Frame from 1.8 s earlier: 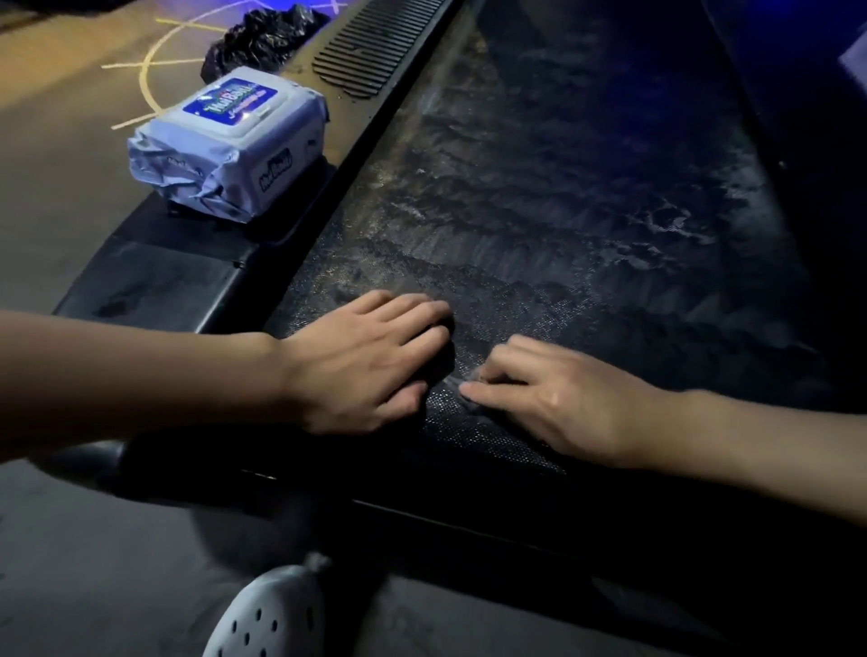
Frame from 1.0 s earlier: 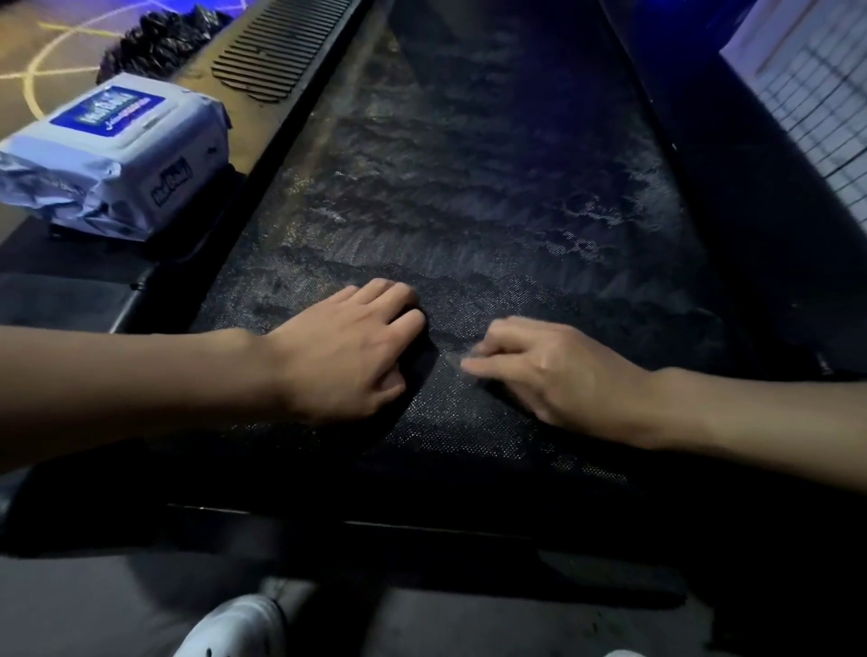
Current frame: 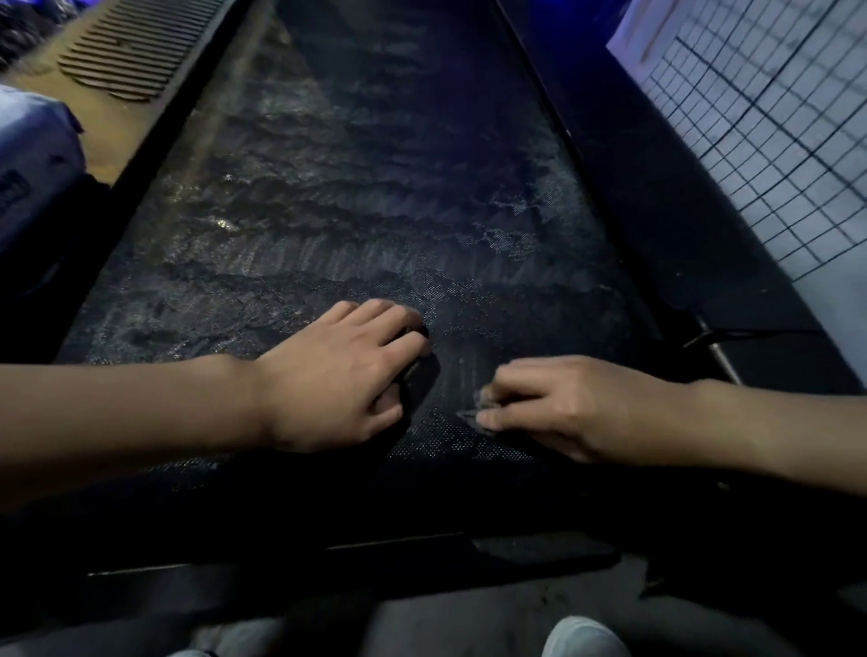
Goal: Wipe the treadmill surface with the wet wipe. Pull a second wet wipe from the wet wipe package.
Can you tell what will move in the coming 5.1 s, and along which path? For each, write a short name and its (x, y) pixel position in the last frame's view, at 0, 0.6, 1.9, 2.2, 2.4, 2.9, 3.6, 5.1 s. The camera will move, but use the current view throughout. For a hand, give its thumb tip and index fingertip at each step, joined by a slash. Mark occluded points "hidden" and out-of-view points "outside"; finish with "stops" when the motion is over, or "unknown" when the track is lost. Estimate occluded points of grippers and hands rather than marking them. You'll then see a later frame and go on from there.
crumpled dirty gray wet wipe: (480, 412) (563, 390) (527, 446) (416, 447) (338, 464) (161, 492) (353, 463) outside
left hand: (400, 393)/(417, 355) (466, 401)/(486, 373) (443, 407)/(462, 382) (369, 373)/(412, 366) (313, 374)/(357, 362) (155, 380)/(205, 365) (315, 335)/(350, 351) outside
right hand: (499, 426)/(475, 424) (591, 404)/(584, 411) (553, 449)/(522, 425) (424, 429)/(420, 433) (310, 465)/(356, 452) (159, 475)/(165, 466) (376, 464)/(365, 441) outside

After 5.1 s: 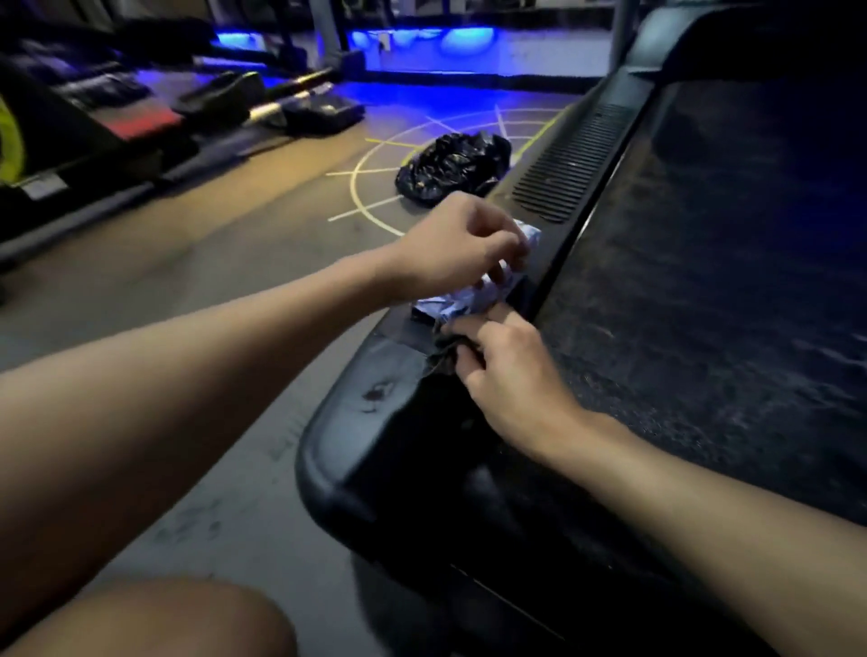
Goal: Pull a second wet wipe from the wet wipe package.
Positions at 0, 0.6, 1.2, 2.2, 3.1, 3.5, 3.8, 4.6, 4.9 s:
crumpled dirty gray wet wipe: (444, 352) (396, 360) stops
white wet wipe package with blue-labeled flip lid: (477, 287) (463, 272) (459, 274) (466, 271) (483, 279) (476, 278) stops
clean white wet wipe: hidden hidden hidden hidden hidden hidden hidden (490, 256) (504, 235)
left hand: (505, 245)/(515, 264) (437, 239)/(454, 226) (432, 247)/(450, 240) (450, 234)/(458, 241) (461, 219)/(446, 227) (459, 213)/(444, 224) (458, 217)/(445, 226) (479, 240)/(441, 242) (466, 226)/(445, 232)
right hand: (463, 349)/(440, 329) (493, 249)/(480, 238) (463, 262)/(449, 225) (510, 253)/(465, 231) (503, 249)/(500, 249) (493, 247)/(502, 249) (483, 231)/(487, 234) (507, 252)/(509, 258) (479, 256)/(494, 230)

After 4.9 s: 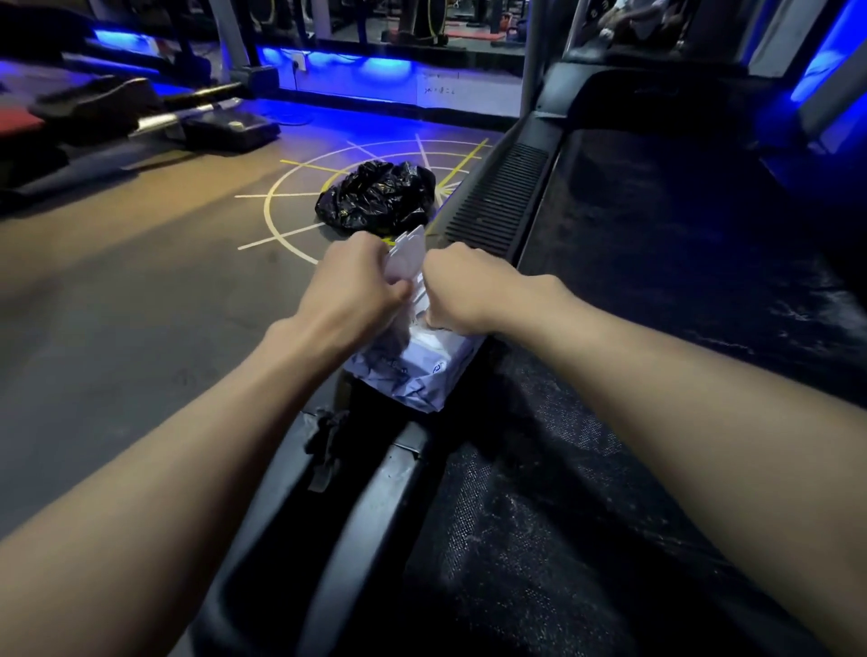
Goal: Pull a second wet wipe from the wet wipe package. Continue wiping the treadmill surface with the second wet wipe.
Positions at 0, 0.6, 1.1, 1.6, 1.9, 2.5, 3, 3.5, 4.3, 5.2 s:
white wet wipe package with blue-labeled flip lid: (413, 343) (418, 330) (410, 330) (414, 334) (419, 341) (444, 327) outside outside hidden hidden
clean white wet wipe: (446, 290) (478, 241) (527, 369) (546, 386) (516, 391) (550, 331) outside outside outside (685, 101)
left hand: (403, 279)/(379, 287) (392, 267)/(375, 273) (395, 271)/(374, 274) (403, 275)/(401, 269) (461, 312)/(443, 295) (484, 277)/(467, 265) outside outside outside (658, 89)/(651, 94)
right hand: (418, 312)/(433, 281) (512, 196)/(516, 204) (454, 274)/(454, 278) (464, 324)/(422, 281) (469, 308)/(461, 325) (524, 270)/(535, 267) outside outside outside (698, 91)/(690, 95)

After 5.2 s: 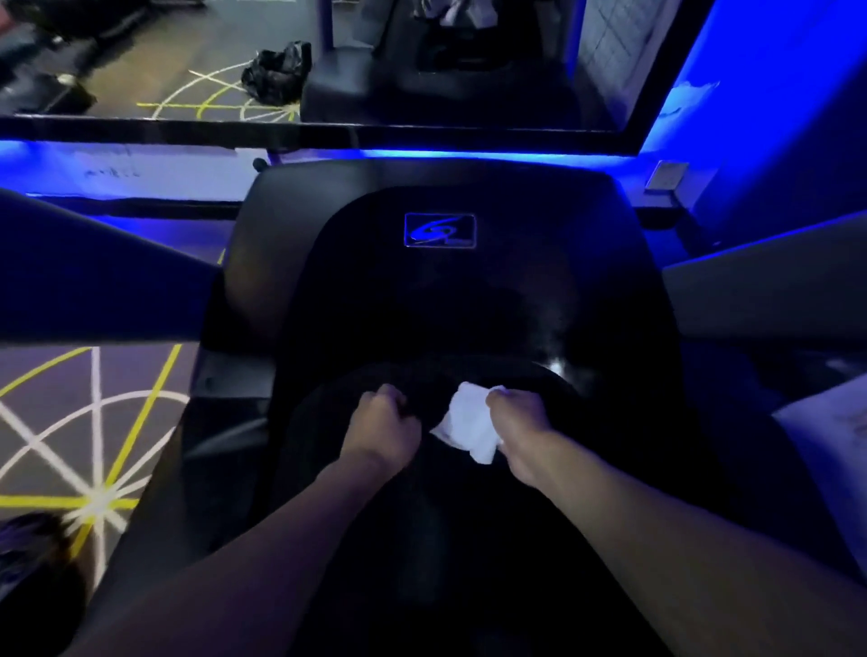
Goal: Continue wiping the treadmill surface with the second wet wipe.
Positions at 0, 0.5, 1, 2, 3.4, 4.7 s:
clean white wet wipe: (470, 420) (488, 348) (473, 341) (537, 352) (386, 376) (514, 378)
left hand: (409, 417)/(403, 400) (425, 452)/(409, 376) (398, 459)/(389, 384) (392, 448)/(414, 385) (353, 478)/(323, 431) (443, 490)/(416, 410)
right hand: (492, 393)/(479, 397) (464, 364)/(487, 334) (462, 363)/(474, 329) (519, 365)/(538, 334) (364, 389)/(382, 355) (494, 385)/(517, 359)

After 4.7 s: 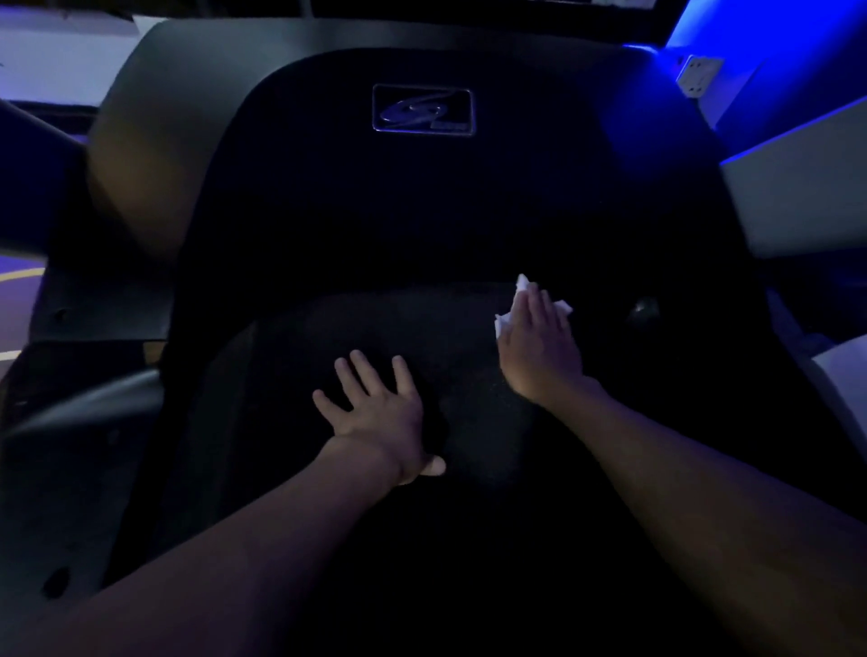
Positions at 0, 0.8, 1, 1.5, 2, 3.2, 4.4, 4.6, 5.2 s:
clean white wet wipe: (530, 309) (578, 345) (577, 339) (590, 335) (466, 312) (256, 370) (321, 367) (319, 371) (329, 384)
left hand: (437, 467)/(394, 355) (520, 491)/(472, 369) (515, 484)/(472, 368) (536, 498)/(462, 385) (394, 465)/(323, 361) (329, 476)/(259, 424) (322, 471)/(285, 422) (363, 484)/(285, 418) (373, 493)/(282, 421)
right hand: (503, 319)/(532, 285) (553, 369)/(570, 327) (554, 363)/(581, 319) (556, 357)/(586, 318) (441, 335)/(468, 292) (248, 401)/(237, 346) (325, 402)/(308, 343) (316, 416)/(302, 358) (334, 434)/(318, 371)

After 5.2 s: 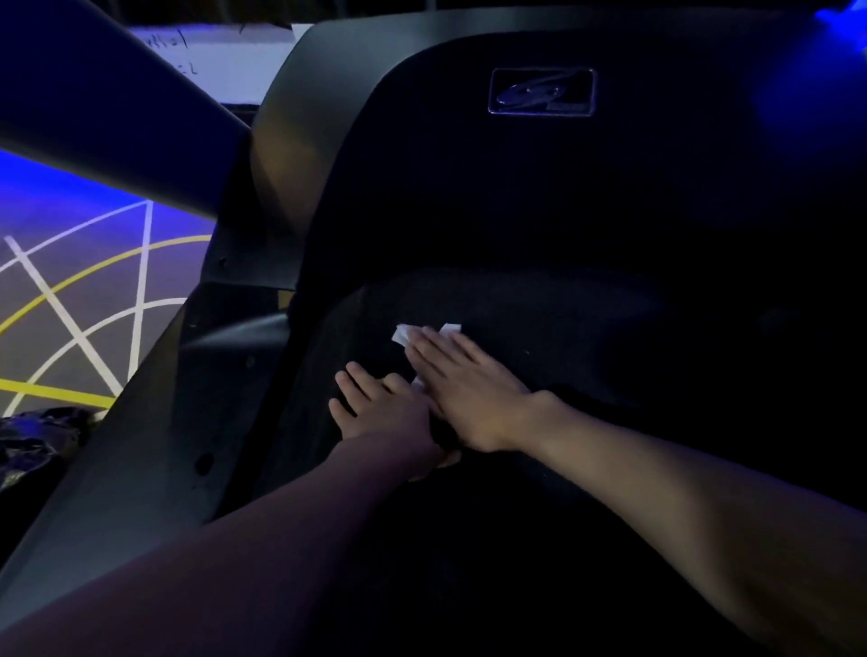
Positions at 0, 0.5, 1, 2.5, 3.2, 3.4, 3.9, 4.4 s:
clean white wet wipe: (424, 345) (474, 322) (493, 325) (579, 336) (652, 350) (684, 351) (728, 385) (712, 401)
left hand: (453, 453)/(379, 373) (454, 450)/(380, 374) (455, 447)/(406, 373) (518, 475)/(499, 383) (567, 501)/(539, 393) (566, 505)/(564, 405) (637, 545)/(566, 407) (648, 549)/(569, 419)
right hand: (423, 391)/(415, 333) (444, 352)/(457, 302) (484, 360)/(481, 302) (567, 366)/(565, 316) (627, 382)/(631, 332) (659, 380)/(657, 332) (701, 418)/(712, 361) (692, 434)/(700, 379)

